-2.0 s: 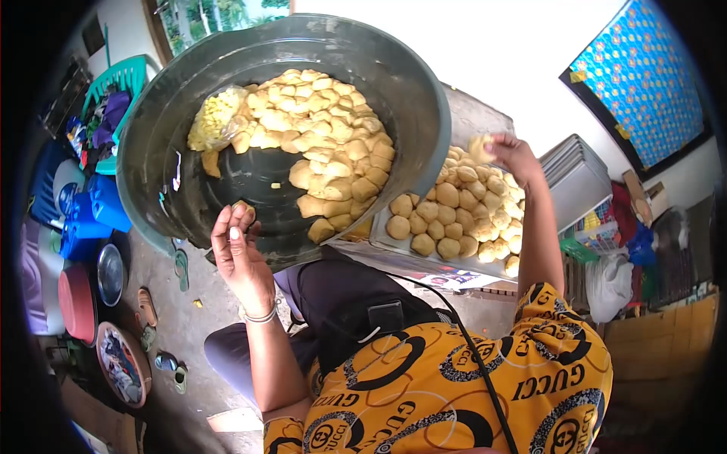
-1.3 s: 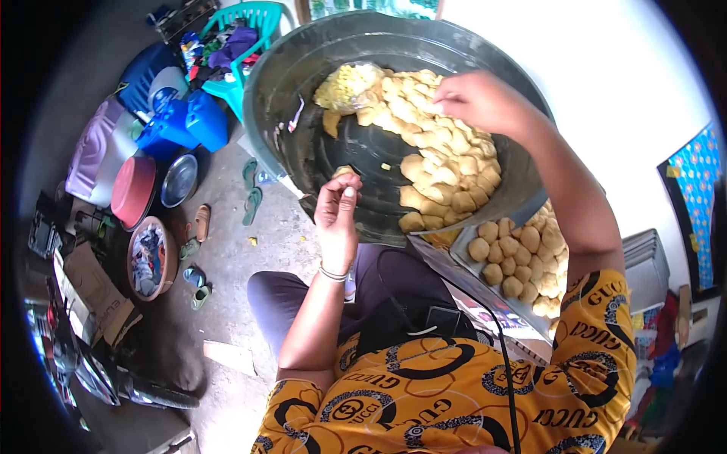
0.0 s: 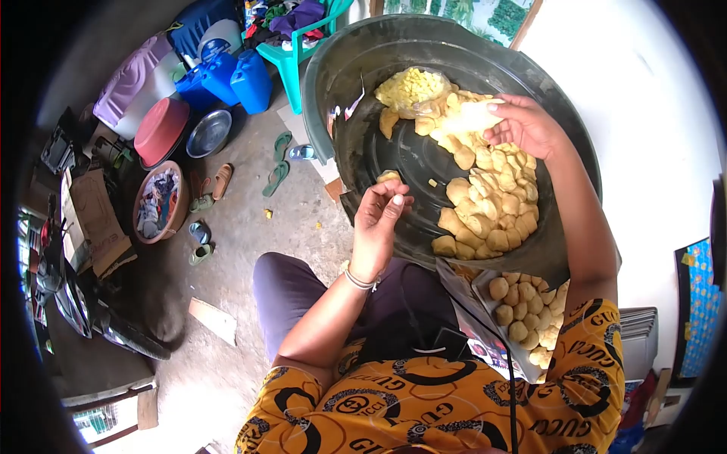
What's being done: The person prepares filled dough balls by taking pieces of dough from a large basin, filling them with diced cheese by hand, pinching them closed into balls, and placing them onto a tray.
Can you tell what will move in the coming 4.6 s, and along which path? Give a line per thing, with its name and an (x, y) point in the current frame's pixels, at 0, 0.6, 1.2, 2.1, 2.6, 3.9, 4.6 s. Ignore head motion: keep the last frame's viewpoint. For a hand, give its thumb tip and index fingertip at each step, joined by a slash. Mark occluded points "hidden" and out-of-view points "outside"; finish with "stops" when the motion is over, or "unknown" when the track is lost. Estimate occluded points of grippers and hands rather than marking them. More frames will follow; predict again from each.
pale dough piece: (477, 117) (451, 147) (436, 180) (420, 210) (439, 195) (437, 200) (417, 200)
small dough scrap: hidden (418, 203) (417, 239) stops
left hand: (401, 199)/(399, 184) (427, 212)/(428, 208) (415, 203)/(422, 191) (410, 226)/(415, 224) (427, 213)/(424, 207) (419, 208)/(432, 198) (427, 207)/(426, 196)
right hand: (493, 104)/(484, 105) (473, 117)/(468, 117) (448, 175)/(439, 168) (432, 217)/(425, 205) (459, 193)/(450, 175) (457, 206)/(424, 172) (430, 200)/(420, 183)

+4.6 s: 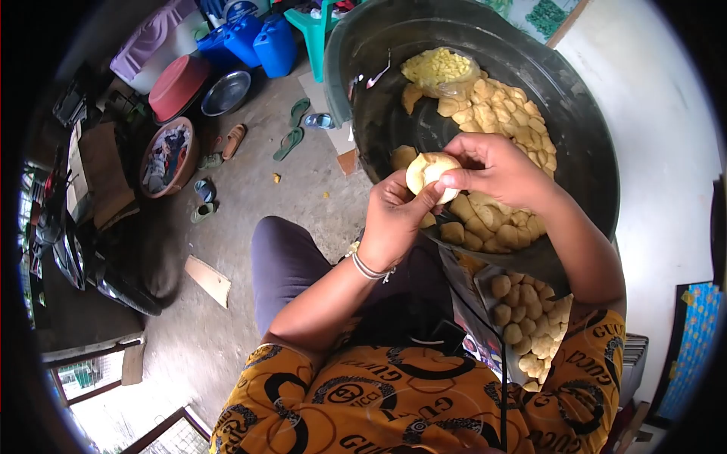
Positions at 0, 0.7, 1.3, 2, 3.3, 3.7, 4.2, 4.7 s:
pale dough piece: (433, 176) (407, 144) (411, 147) (419, 170) (424, 174) (430, 177) (428, 182) (413, 168)
small cheese cube: hidden (449, 166) (431, 152) hidden hidden hidden hidden hidden
left hand: (443, 186)/(444, 174) (408, 157)/(412, 142) (404, 156)/(417, 146) (417, 166)/(425, 164) (402, 162)/(422, 159) (404, 172)/(423, 161) (407, 173)/(425, 165) (410, 186)/(394, 145)
right hand: (448, 178)/(438, 159) (456, 173)/(452, 158) (442, 155)/(441, 146) (443, 175)/(436, 141) (444, 179)/(430, 164) (454, 173)/(436, 164) (446, 185)/(439, 174) (433, 191)/(423, 151)

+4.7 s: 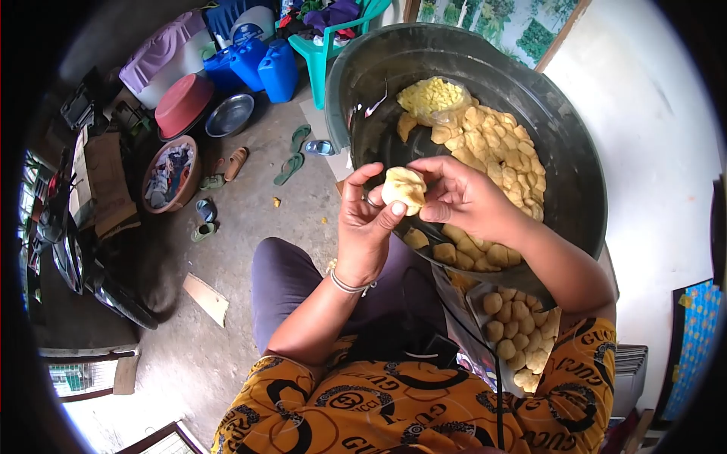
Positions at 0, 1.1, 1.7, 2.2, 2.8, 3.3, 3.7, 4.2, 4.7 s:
pale dough piece: (403, 190) (417, 193) (425, 190) (418, 192) (416, 204) (415, 204) (594, 118) (603, 323) (576, 330)
left hand: (401, 205)/(387, 170) (405, 204)/(408, 177) (407, 207)/(414, 198) (412, 211)/(412, 191) (414, 217)/(413, 190) (423, 224)/(418, 190) (425, 229)/(404, 170) (423, 217)/(427, 192) (422, 220)/(422, 204)
right hand: (421, 209)/(412, 174) (429, 187)/(424, 180) (435, 184)/(433, 179) (429, 207)/(417, 178) (431, 206)/(421, 191) (425, 206)/(411, 179) (607, 119)/(600, 111) (609, 321)/(612, 319) (577, 327)/(579, 328)

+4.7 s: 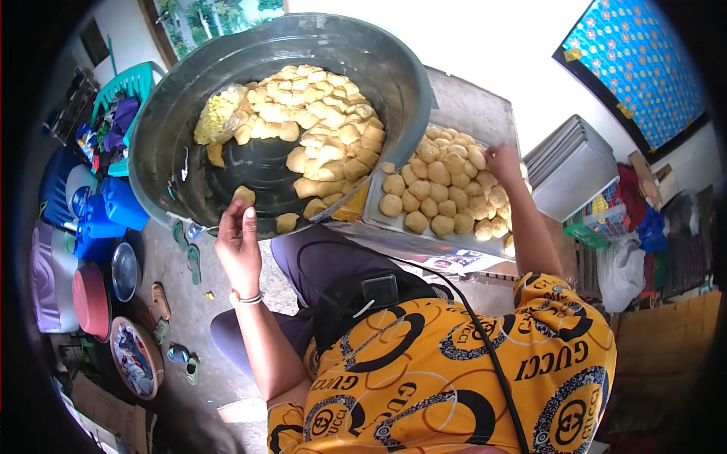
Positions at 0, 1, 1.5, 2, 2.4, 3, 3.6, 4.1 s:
pale dough piece: (244, 196) (244, 196) (252, 168) (241, 164) (237, 170) (240, 181) (244, 185) (253, 192)
left hand: (250, 211)/(243, 200) (268, 213)/(262, 218) (265, 216)/(251, 213) (228, 167)/(231, 164) (210, 173)/(220, 167) (220, 178)/(228, 175) (231, 187)/(232, 179) (242, 186)/(243, 192)
right hand: (483, 154)/(488, 154) (264, 177)/(253, 172) (245, 168)/(240, 164) (234, 162)/(226, 163) (235, 162)/(229, 164) (227, 176)/(233, 177) (240, 182)/(234, 180) (283, 141)/(278, 129)

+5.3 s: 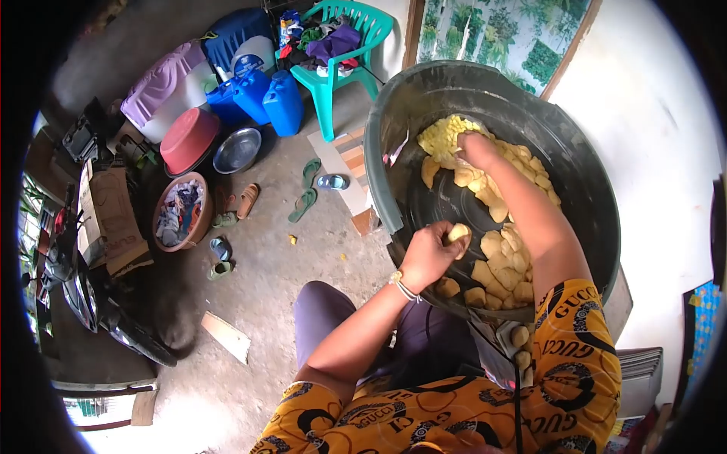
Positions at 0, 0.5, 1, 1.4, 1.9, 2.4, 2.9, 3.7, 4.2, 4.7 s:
pale dough piece: (458, 236) (447, 228) (445, 232) (450, 222) (453, 216) (455, 217) (448, 218) (452, 219) (477, 204) (554, 146)
left hand: (466, 240)/(456, 238) (441, 217)/(444, 222) (451, 228)/(453, 222) (452, 222)/(448, 219) (436, 212)/(448, 210) (450, 214)/(455, 210) (444, 211)/(451, 209) (447, 208)/(453, 205) (469, 232)/(459, 209) (420, 274)/(424, 263)
right hand: (460, 155)/(461, 147) (468, 219)/(456, 207) (455, 232)/(445, 207) (456, 226)/(452, 214) (465, 225)/(456, 209) (457, 225)/(453, 201) (459, 225)/(454, 190) (462, 213)/(455, 207) (493, 202)/(481, 192) (567, 143)/(552, 138)

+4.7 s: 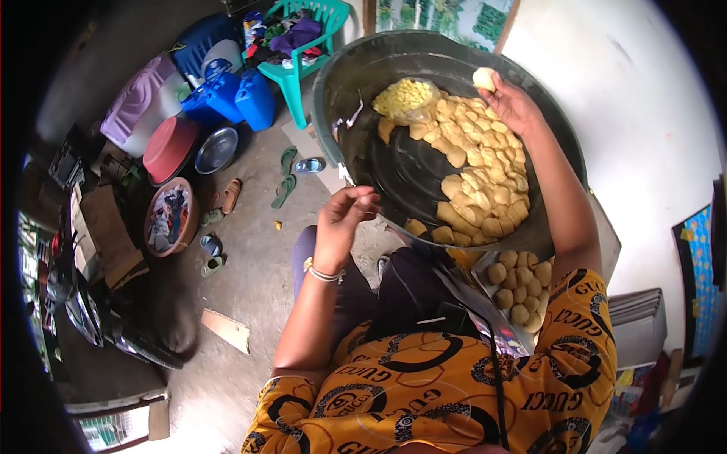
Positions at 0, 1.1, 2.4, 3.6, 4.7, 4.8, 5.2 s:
pale dough piece: (485, 79) (578, 270) hidden hidden hidden hidden hidden
left hand: (365, 198)/(370, 190) (289, 236)/(301, 231) (228, 287)/(235, 285) (179, 390)/(183, 388) (150, 442)/(154, 443) (155, 440)/(160, 442) (139, 439)/(143, 439)
right hand: (496, 74)/(483, 74) (583, 265)/(584, 262) (272, 25)/(274, 24) (193, 220)/(196, 213) (135, 330)/(135, 329) (136, 334)/(136, 333) (128, 339)/(128, 338)

